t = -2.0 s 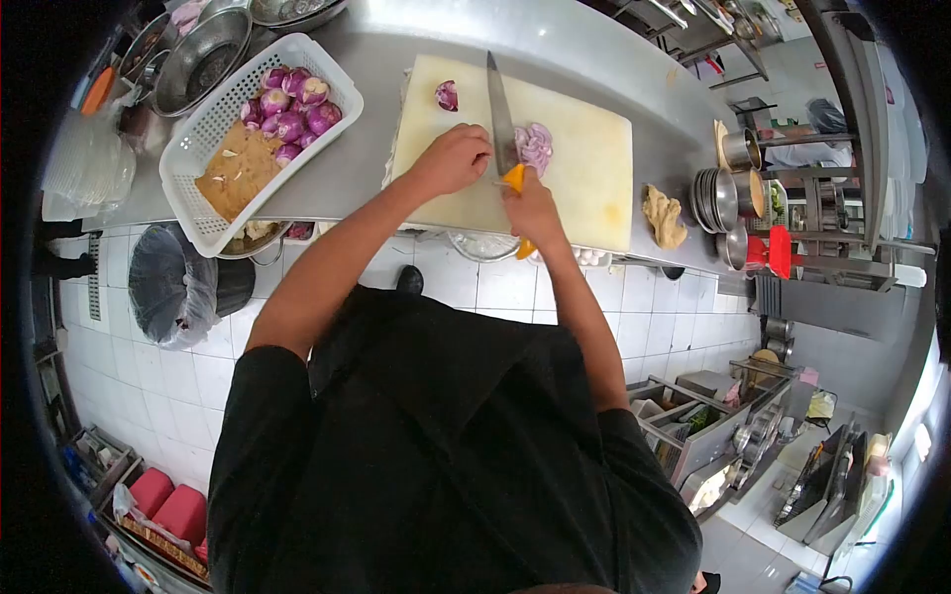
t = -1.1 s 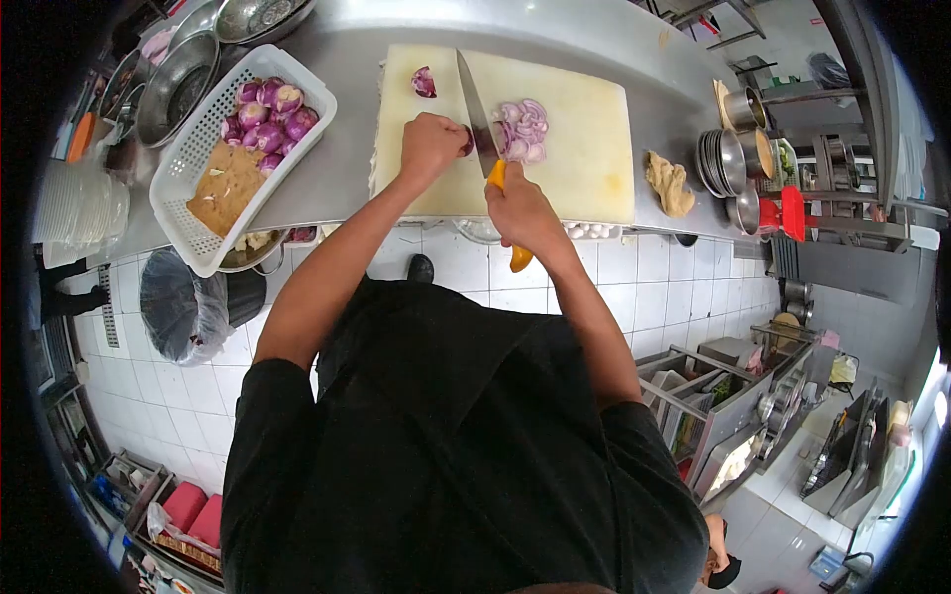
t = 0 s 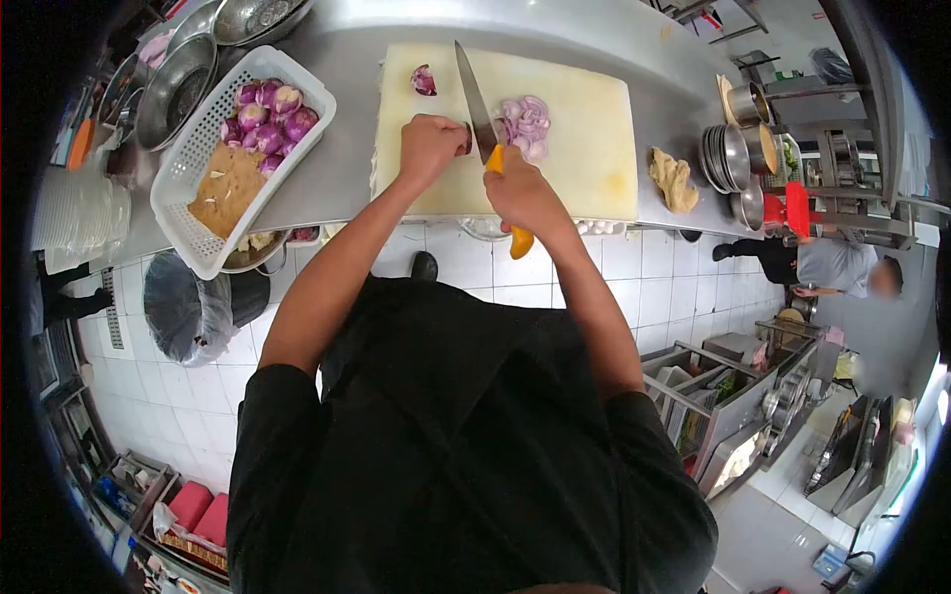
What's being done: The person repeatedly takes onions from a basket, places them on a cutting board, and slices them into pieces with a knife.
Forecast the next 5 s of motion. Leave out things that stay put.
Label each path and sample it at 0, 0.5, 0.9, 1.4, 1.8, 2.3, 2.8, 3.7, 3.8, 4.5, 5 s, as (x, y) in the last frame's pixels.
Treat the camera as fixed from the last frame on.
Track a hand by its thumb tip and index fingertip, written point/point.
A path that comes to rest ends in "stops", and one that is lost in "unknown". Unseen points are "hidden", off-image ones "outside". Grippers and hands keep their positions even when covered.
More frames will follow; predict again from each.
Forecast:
chef's knife with orange handle: (487, 147) (475, 148) (512, 118) (498, 154) (490, 146) (493, 151) (489, 136) (488, 131) (475, 131) (470, 126) (486, 143)
purple onion half: (423, 80) (423, 80) (423, 80) (443, 102) (460, 121) stops
left hand: (462, 134)/(462, 139) (463, 132)/(463, 136) (469, 126)/(457, 117) (440, 119)/(457, 89) (462, 135)/(459, 107) (459, 121)/(459, 111) (454, 120)/(456, 109) stops
right hand: (492, 175)/(504, 169) (475, 182)/(490, 173) (504, 153)/(515, 145) (500, 188)/(509, 188) (492, 177)/(507, 174) (494, 178)/(509, 179) (486, 157)/(500, 153) (484, 155)/(496, 147) (473, 163)/(486, 154) (470, 164)/(481, 154) (490, 172)/(501, 165)

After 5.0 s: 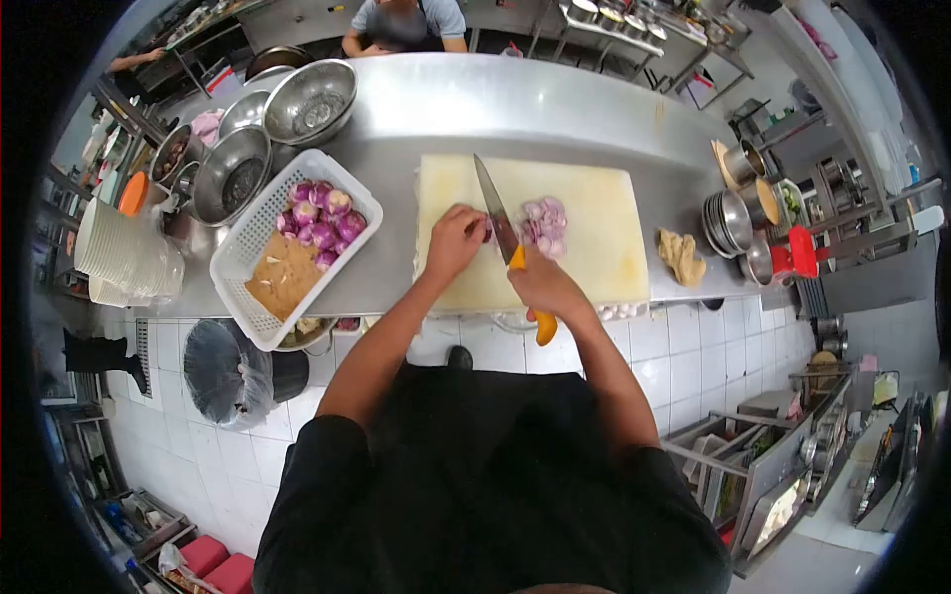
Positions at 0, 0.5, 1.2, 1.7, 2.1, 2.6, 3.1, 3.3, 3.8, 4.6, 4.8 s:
chef's knife with orange handle: (510, 247) (513, 249) (491, 231) (517, 235) (503, 253) (503, 249) (505, 251) (505, 252) (507, 258) (503, 252) (496, 234)
right hand: (515, 272)/(524, 264) (517, 274)/(527, 270) (496, 266)/(507, 256) (521, 260)/(533, 252) (507, 281)/(517, 277) (507, 279)/(518, 267) (511, 283)/(522, 275) (511, 279)/(523, 269) (511, 284)/(523, 277) (502, 276)/(515, 265) (502, 261)/(511, 250)

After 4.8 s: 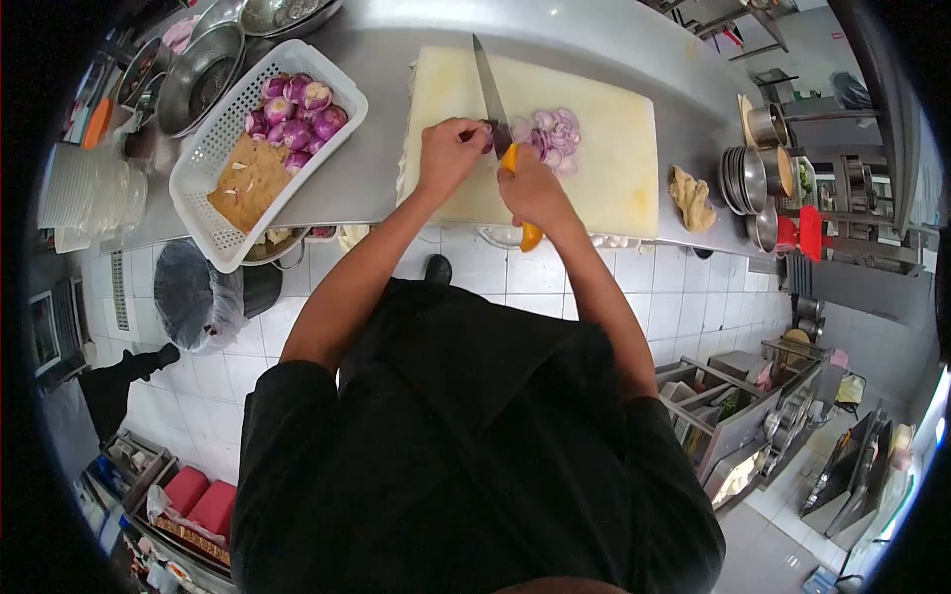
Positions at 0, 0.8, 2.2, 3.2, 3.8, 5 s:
chef's knife with orange handle: (502, 140) (509, 159) (497, 155) (520, 162) (521, 162) (499, 152)
peeled red onion: hidden hidden hidden hidden (252, 121) (467, 141)
left hand: (485, 132)/(483, 128) (485, 130)/(487, 129) (482, 131)/(482, 127) (332, 105)/(318, 82) (265, 116)/(247, 119) (464, 149)/(460, 125)
right hand: (505, 171)/(517, 160) (514, 185)/(525, 178) (498, 186)/(512, 182) (522, 195)/(531, 190) (521, 197)/(533, 190) (504, 188)/(519, 182)

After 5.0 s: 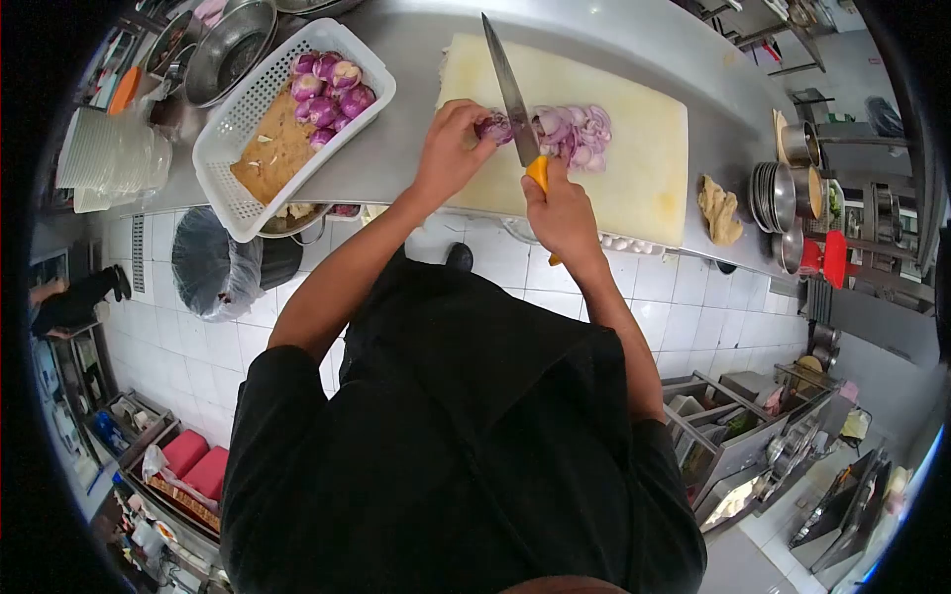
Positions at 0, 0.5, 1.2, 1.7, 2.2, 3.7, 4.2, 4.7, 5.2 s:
chef's knife with orange handle: (526, 143) (515, 140) (509, 138) (587, 152) (538, 173) (534, 131) (543, 145) (536, 136) (542, 144)
peeled red onion: (495, 129) (490, 128) (498, 131) (523, 111) (463, 107) (515, 133) stops
left hand: (491, 137)/(488, 113) (490, 131)/(486, 113) (500, 145)/(494, 115) (517, 113)/(522, 84) (467, 115)/(473, 101) (515, 131)/(517, 122) (509, 127)/(513, 121) stops
right hand: (529, 180)/(544, 175) (519, 178)/(538, 169) (514, 176)/(530, 169) (575, 182)/(582, 189) (529, 200)/(532, 210) (531, 160)/(548, 154) (541, 174)/(556, 171) (533, 170)/(548, 165) (545, 175)/(558, 166)

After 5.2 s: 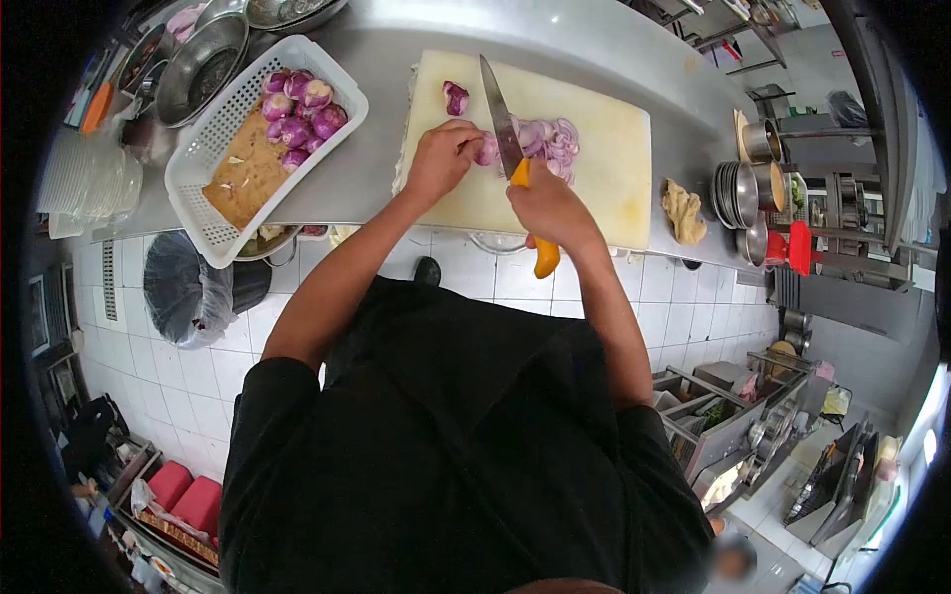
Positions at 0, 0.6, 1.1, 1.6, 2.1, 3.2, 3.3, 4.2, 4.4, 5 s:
chef's knife with orange handle: (513, 160) (520, 153) (514, 181) (509, 182) (514, 185) (508, 177) (497, 161) (509, 167) (506, 176) (510, 178)
right hand: (517, 190)/(528, 181) (522, 185)/(535, 178) (514, 211)/(525, 209) (507, 214)/(520, 210) (513, 211)/(526, 204) (509, 212)/(521, 202) (495, 199)/(508, 188) (510, 197)/(521, 189) (506, 208)/(517, 199) (512, 209)/(522, 197)

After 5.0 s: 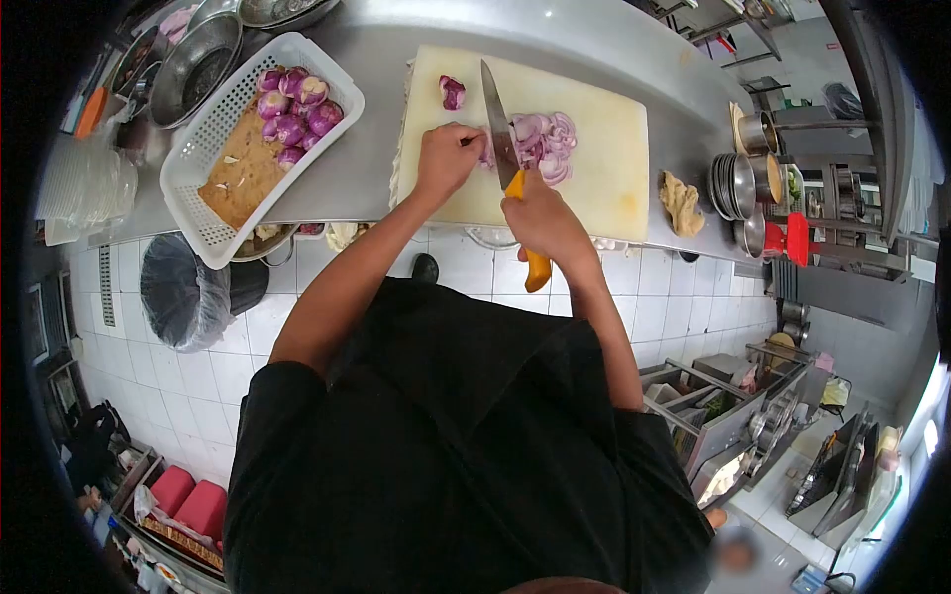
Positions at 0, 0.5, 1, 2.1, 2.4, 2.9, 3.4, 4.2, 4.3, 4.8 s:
chef's knife with orange handle: (508, 171) (492, 146) (513, 165) (507, 171) (503, 152) (488, 146) (503, 155) (480, 148) (481, 142) (500, 149)
dark purple onion half: (452, 92) (452, 92) (452, 92) (470, 143) (476, 146) (472, 143) (474, 142) (473, 144) (471, 144) (465, 145)
right hand: (512, 202)/(520, 190) (490, 181)/(502, 173) (512, 193)/(522, 189) (501, 198)/(518, 197) (501, 176)/(516, 174) (488, 182)/(500, 176) (496, 179)/(509, 175) (476, 176)/(486, 165) (477, 173)/(492, 159) (495, 180)/(503, 174)

